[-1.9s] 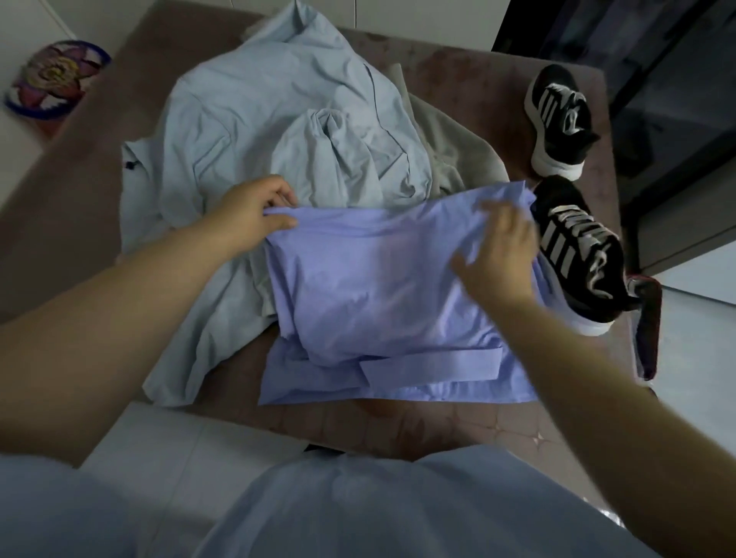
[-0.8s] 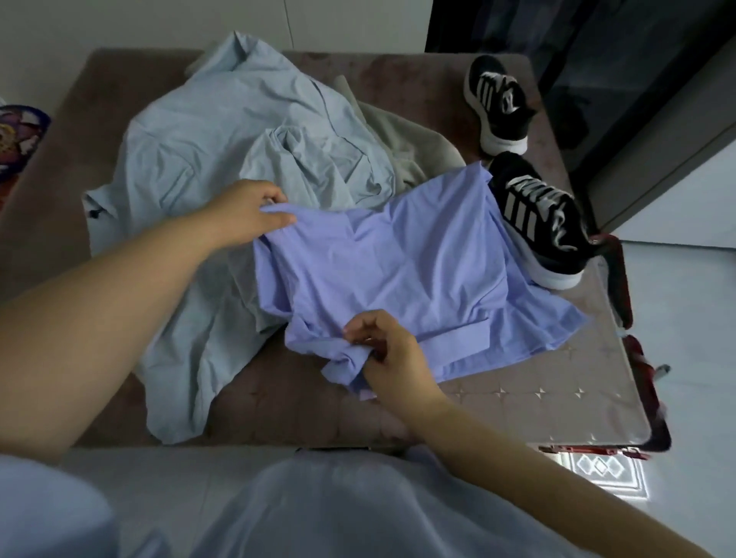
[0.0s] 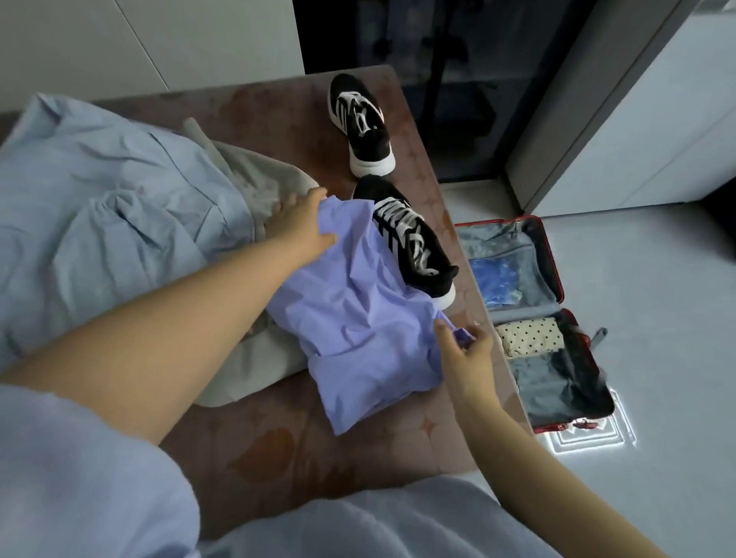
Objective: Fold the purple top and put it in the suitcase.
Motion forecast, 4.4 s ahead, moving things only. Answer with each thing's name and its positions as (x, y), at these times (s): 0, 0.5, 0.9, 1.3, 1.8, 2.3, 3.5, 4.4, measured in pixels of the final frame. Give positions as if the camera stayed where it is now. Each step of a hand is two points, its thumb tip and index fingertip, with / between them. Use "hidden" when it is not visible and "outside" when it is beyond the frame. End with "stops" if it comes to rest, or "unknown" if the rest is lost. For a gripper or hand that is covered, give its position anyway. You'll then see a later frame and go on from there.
purple top: (359, 316) (357, 301) (325, 294) (288, 330) (292, 326) (299, 328) (327, 384) (338, 426)
left hand: (333, 233)/(318, 190) (280, 260)/(246, 256) (239, 226)/(220, 240) (176, 260)/(159, 280) (168, 244)/(174, 250) (202, 276)/(175, 240) (314, 400)/(302, 362) (288, 425)/(291, 427)
right hand: (434, 324)/(450, 332) (350, 401)/(359, 379) (349, 401)/(336, 395) (267, 429)/(279, 428) (311, 275)/(316, 228) (277, 268)/(233, 227) (332, 392)/(327, 346) (362, 411)/(381, 397)

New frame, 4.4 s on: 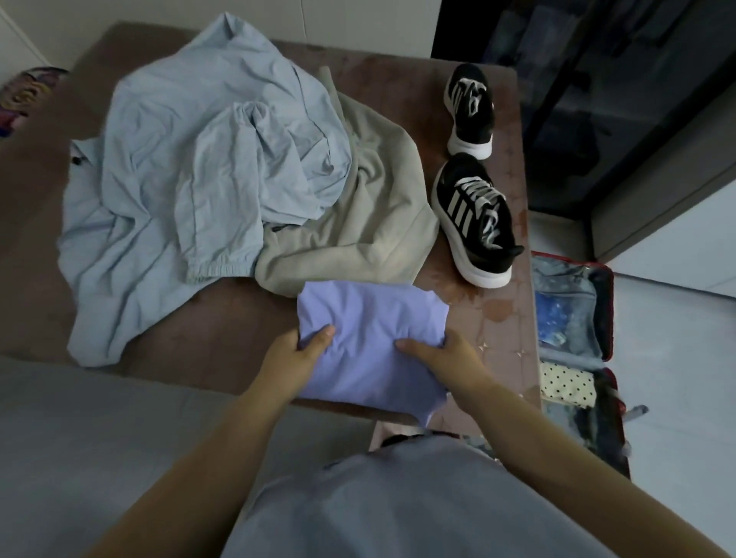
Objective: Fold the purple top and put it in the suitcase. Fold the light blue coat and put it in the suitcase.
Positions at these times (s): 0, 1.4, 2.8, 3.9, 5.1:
purple top: (370, 345) (624, 467) (694, 462) hidden hidden
light blue coat: (207, 178) (207, 178) (207, 178) (207, 178) (199, 142)
left hand: (331, 324)/(330, 332) (595, 445)/(584, 441) (636, 446)/(615, 416) (261, 284)/(244, 247) (315, 164)/(309, 172)
right hand: (395, 338)/(414, 338) (664, 468)/(663, 460) (683, 449)/(667, 418) (335, 275)/(330, 260) (322, 170)/(325, 169)

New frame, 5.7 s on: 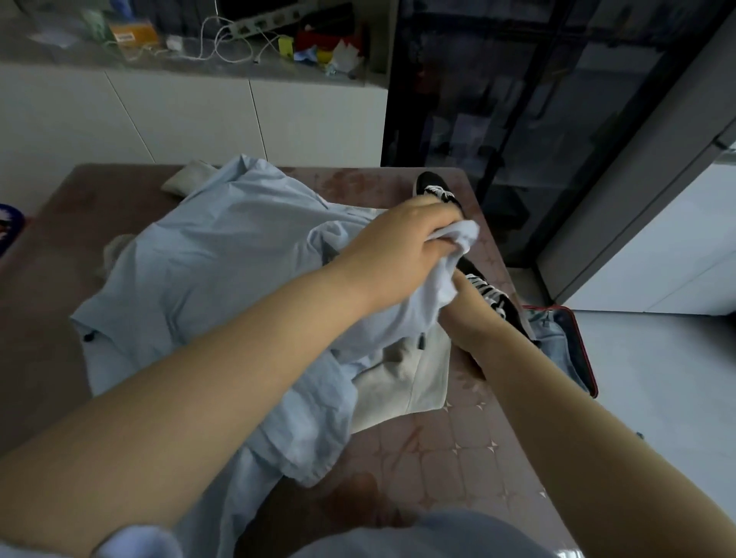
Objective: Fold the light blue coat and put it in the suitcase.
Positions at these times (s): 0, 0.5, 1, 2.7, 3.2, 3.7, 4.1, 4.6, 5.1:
light blue coat: (253, 276) (359, 306) (249, 355) (242, 354) (277, 310) (308, 316) (314, 321) (309, 311) (274, 302)
left hand: (453, 236)/(454, 238) (330, 128)/(341, 129) (91, 303)/(66, 309) (62, 313)/(39, 320) (79, 255)/(82, 255) (164, 248)/(123, 219) (156, 352)/(133, 341) outside (193, 405)/(214, 342)
right hand: (415, 291)/(403, 270) (498, 212)/(498, 205) (352, 285)/(350, 262) (311, 247)/(341, 224) unknown

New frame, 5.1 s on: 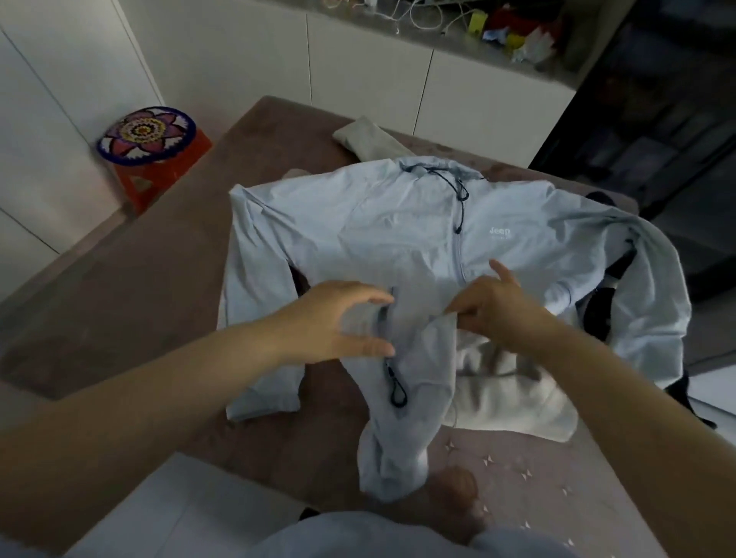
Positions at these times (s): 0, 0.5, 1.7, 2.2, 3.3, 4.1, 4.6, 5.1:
light blue coat: (425, 276) (447, 279) (444, 246) (481, 298) (477, 342) (591, 387) (527, 354) (467, 320)
left hand: (396, 351)/(397, 298) (445, 286)/(413, 233) (358, 273)/(360, 206) (369, 330)/(373, 333) (352, 419)/(338, 325) outside (450, 196)/(432, 164) (315, 248)/(304, 247)
right hand: (450, 315)/(442, 311) (443, 239)/(464, 244) (509, 251)/(496, 249) (638, 291)/(635, 267) (688, 486)/(663, 466) outside (530, 157)/(502, 170) (565, 269)/(575, 266)

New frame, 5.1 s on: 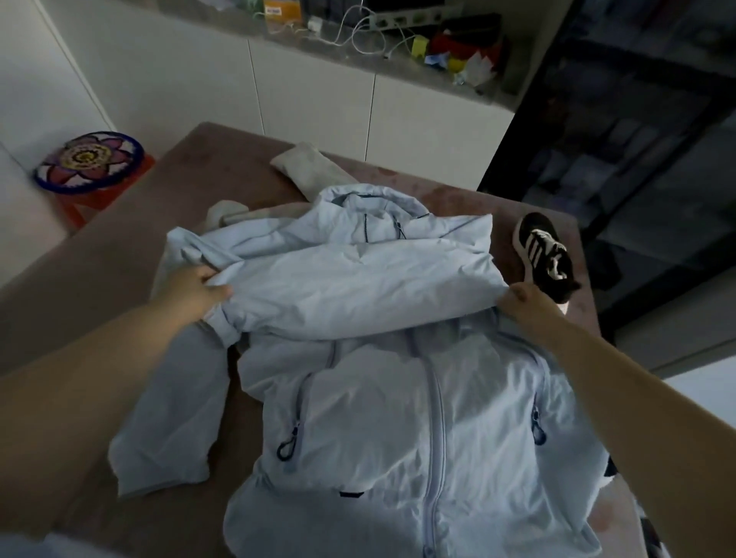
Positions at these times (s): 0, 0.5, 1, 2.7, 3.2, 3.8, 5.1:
light blue coat: (397, 357) (412, 349) (408, 350) (413, 338) (411, 343) (409, 358) (385, 336)
left hand: (232, 289)/(222, 287) (285, 257)/(282, 238) (170, 429)/(114, 397) (307, 248)/(306, 247) (316, 270)/(314, 243) (263, 303)/(242, 306) (329, 295)/(330, 266)
right hand: (495, 299)/(507, 293) (551, 299)/(553, 290) (314, 376)/(301, 351) (530, 274)/(531, 273) (516, 266)/(536, 242) (442, 317)/(448, 291) (397, 196)/(399, 190)

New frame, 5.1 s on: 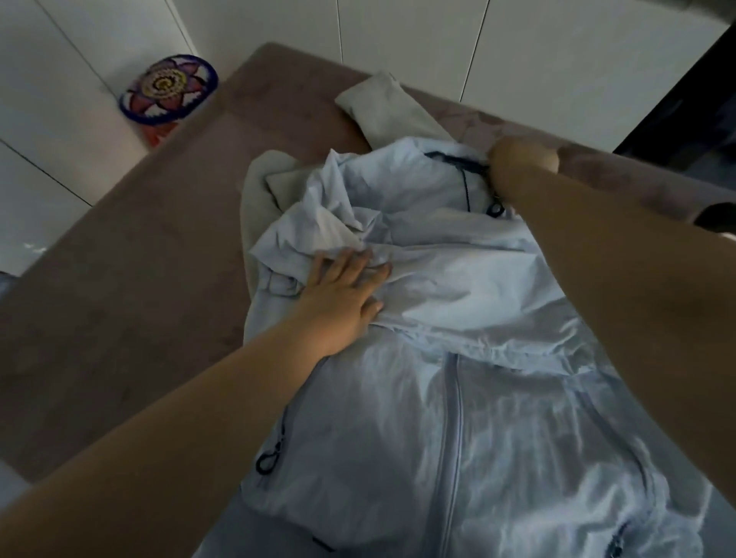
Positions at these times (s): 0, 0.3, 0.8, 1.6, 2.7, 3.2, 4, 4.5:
light blue coat: (449, 357) (456, 360) (457, 477) (442, 432) hidden outside outside (415, 534)
left hand: (381, 296)/(389, 255) (374, 243)/(363, 201) (517, 297)/(510, 202) (386, 275)/(391, 255) unknown
right hand: (500, 160)/(504, 150) (632, 46)/(604, 36) (497, 540)/(476, 473) (495, 416)/(506, 396) unknown

